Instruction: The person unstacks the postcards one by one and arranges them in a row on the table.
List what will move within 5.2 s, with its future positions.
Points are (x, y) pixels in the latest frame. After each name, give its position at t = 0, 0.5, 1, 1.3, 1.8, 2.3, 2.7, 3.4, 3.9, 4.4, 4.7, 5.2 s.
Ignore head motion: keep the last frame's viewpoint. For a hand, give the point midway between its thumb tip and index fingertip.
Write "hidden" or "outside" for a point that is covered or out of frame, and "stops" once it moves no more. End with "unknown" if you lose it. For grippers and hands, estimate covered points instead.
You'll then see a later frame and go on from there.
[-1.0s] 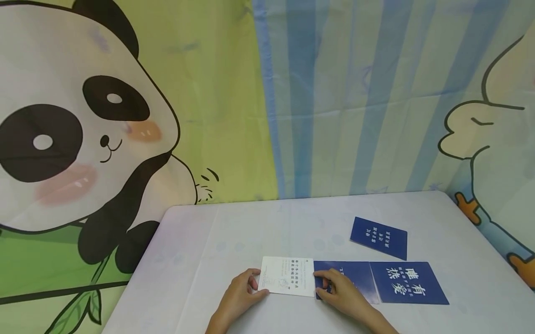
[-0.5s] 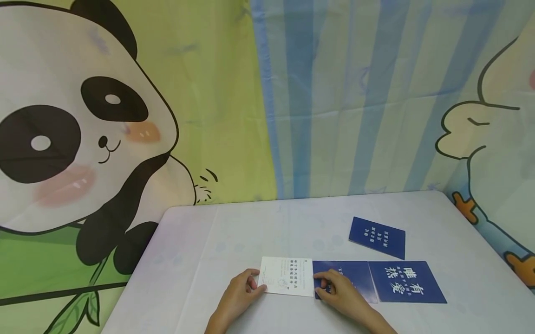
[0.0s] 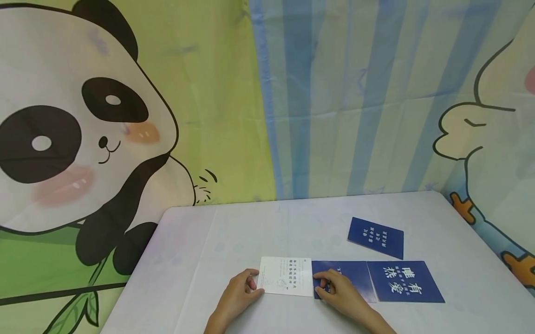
dark blue postcard with four short lines of white text: (376, 238) (376, 238) (376, 238) (376, 238) (376, 238) (376, 238) (376, 238) (376, 238) (374, 236) (372, 235) (368, 235) (356, 236)
left hand: (259, 285) (259, 281) (264, 275) (272, 270) (298, 260) (321, 256) (338, 250) (350, 240) (349, 242) (346, 241) (341, 240) (327, 240)
right hand: (312, 285) (313, 285) (314, 285) (316, 283) (331, 278) (353, 271) (377, 260) (399, 254) (397, 252) (398, 249) (394, 248) (382, 250)

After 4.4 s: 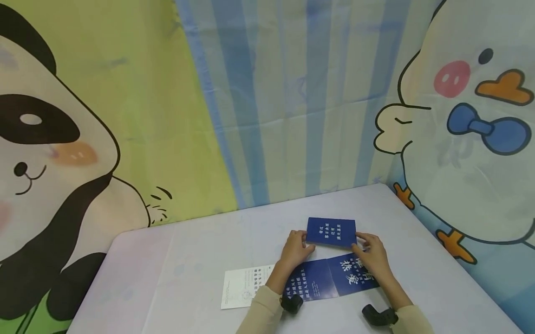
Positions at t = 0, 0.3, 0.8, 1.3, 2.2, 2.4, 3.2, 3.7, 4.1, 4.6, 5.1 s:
dark blue postcard with four short lines of white text: (331, 232) (327, 232) (317, 235) (306, 240) (291, 243) (287, 244) (265, 255) (250, 262) (236, 268) (214, 279) (197, 287)
left hand: (308, 241) (303, 241) (291, 243) (282, 249) (267, 252) (263, 254) (241, 267) (225, 277) (211, 285) (188, 297) (170, 305)
right hand: (355, 241) (351, 241) (341, 245) (331, 247) (316, 249) (313, 250) (291, 258) (275, 265) (261, 270) (241, 281) (225, 286)

